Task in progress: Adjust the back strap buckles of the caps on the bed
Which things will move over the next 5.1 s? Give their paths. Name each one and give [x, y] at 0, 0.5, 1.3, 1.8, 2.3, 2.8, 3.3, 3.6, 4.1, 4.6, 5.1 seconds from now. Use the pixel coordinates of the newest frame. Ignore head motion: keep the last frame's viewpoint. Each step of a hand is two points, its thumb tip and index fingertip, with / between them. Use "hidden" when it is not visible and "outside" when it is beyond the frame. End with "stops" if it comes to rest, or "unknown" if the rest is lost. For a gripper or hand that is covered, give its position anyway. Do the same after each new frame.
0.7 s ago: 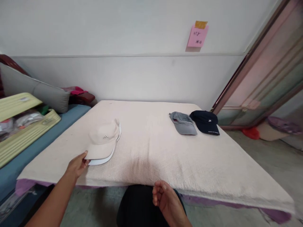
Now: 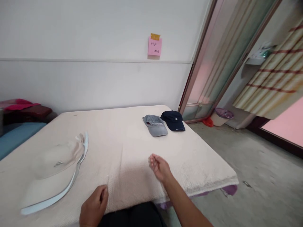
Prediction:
gray baseball cap with white lettering: [155, 125] [155, 125] [114, 190] [117, 183] outside outside outside outside outside outside outside
right hand: [154, 155]/[154, 155] [162, 130]/[161, 130] [137, 218]/[135, 222] [123, 217]/[124, 208] unknown

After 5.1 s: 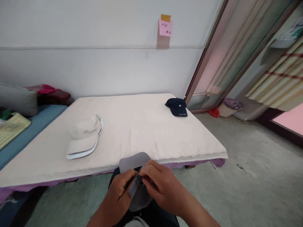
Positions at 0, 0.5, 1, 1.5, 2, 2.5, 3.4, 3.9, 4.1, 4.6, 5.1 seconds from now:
gray baseball cap with white lettering: [137, 178] [136, 178] [137, 178] [137, 179] [138, 180] [135, 181] [139, 182] [139, 182] [139, 182] [137, 174] [127, 179]
left hand: [137, 179]/[138, 188] [137, 177]/[137, 187] [137, 175]/[137, 186] [137, 177]/[139, 186] [137, 176]/[137, 186] [133, 171]/[135, 179] [133, 169]/[136, 176] [131, 172]/[135, 178] [131, 171]/[134, 177] [124, 166]/[129, 171] [108, 147]/[110, 146]
right hand: [147, 179]/[142, 181] [145, 176]/[145, 182] [147, 174]/[142, 175] [143, 175]/[143, 181] [147, 170]/[146, 172] [143, 172]/[137, 171] [141, 162]/[141, 164] [141, 170]/[138, 174] [144, 165]/[142, 168] [149, 150]/[150, 153] [151, 185]/[139, 179]

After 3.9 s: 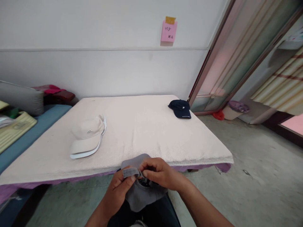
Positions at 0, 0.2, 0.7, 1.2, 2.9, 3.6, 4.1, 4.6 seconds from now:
gray baseball cap with white lettering: [143, 185] [143, 185] [141, 176] [132, 181] [126, 168] [84, 127] [86, 133] [86, 136]
left hand: [135, 174]/[138, 181] [135, 173]/[137, 179] [128, 168]/[133, 173] [112, 148]/[114, 148] unknown
right hand: [145, 173]/[142, 177] [147, 168]/[146, 170] [152, 152]/[153, 155] [156, 189]/[143, 182] [143, 151]/[139, 150] [139, 160]/[136, 160] stops

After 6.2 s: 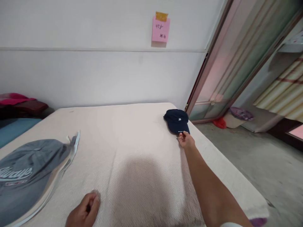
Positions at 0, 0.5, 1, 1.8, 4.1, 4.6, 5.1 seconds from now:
navy baseball cap: [177, 122] [124, 180] outside hidden outside outside [8, 184]
left hand: [99, 199]/[97, 201] [86, 196]/[100, 196] outside unknown
right hand: [185, 130]/[182, 130] [154, 210]/[155, 212] outside unknown

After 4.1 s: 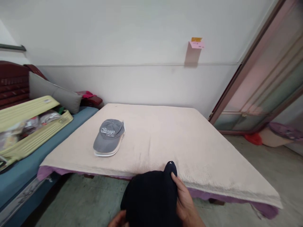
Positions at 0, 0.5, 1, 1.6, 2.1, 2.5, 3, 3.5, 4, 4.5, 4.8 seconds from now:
navy baseball cap: [151, 197] [120, 106] [109, 134] stops
right hand: [170, 172]/[168, 170] [166, 170]/[160, 169] [162, 170]/[158, 169] [173, 179]/[169, 176] [169, 182]/[165, 179] [168, 180]/[166, 181] [161, 165]/[161, 166] [174, 146]/[169, 154] [206, 120]/[186, 138] [229, 116]/[199, 141] [212, 121]/[190, 142]

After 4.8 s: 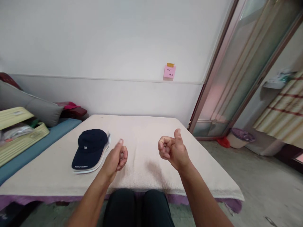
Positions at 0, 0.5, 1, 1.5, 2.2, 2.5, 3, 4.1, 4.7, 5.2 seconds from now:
navy baseball cap: [90, 148] [90, 148] [91, 146] [107, 133] [144, 162] [136, 164] [140, 168] [140, 171] stops
left hand: [123, 143]/[126, 158] [93, 170]/[94, 169] [87, 161]/[86, 164] [107, 151]/[105, 151] [129, 150]/[136, 153] [128, 149]/[130, 149] [135, 158]/[139, 155] [139, 153]/[141, 152] [139, 151]/[139, 153] [135, 151]/[137, 151]
right hand: [175, 129]/[162, 148] [152, 174]/[151, 177] [152, 172]/[152, 176] [150, 165]/[150, 170] [154, 151]/[151, 149] [146, 165]/[140, 160] [147, 150]/[146, 149] [140, 148]/[142, 151] [141, 148]/[142, 151] [147, 144]/[145, 147]

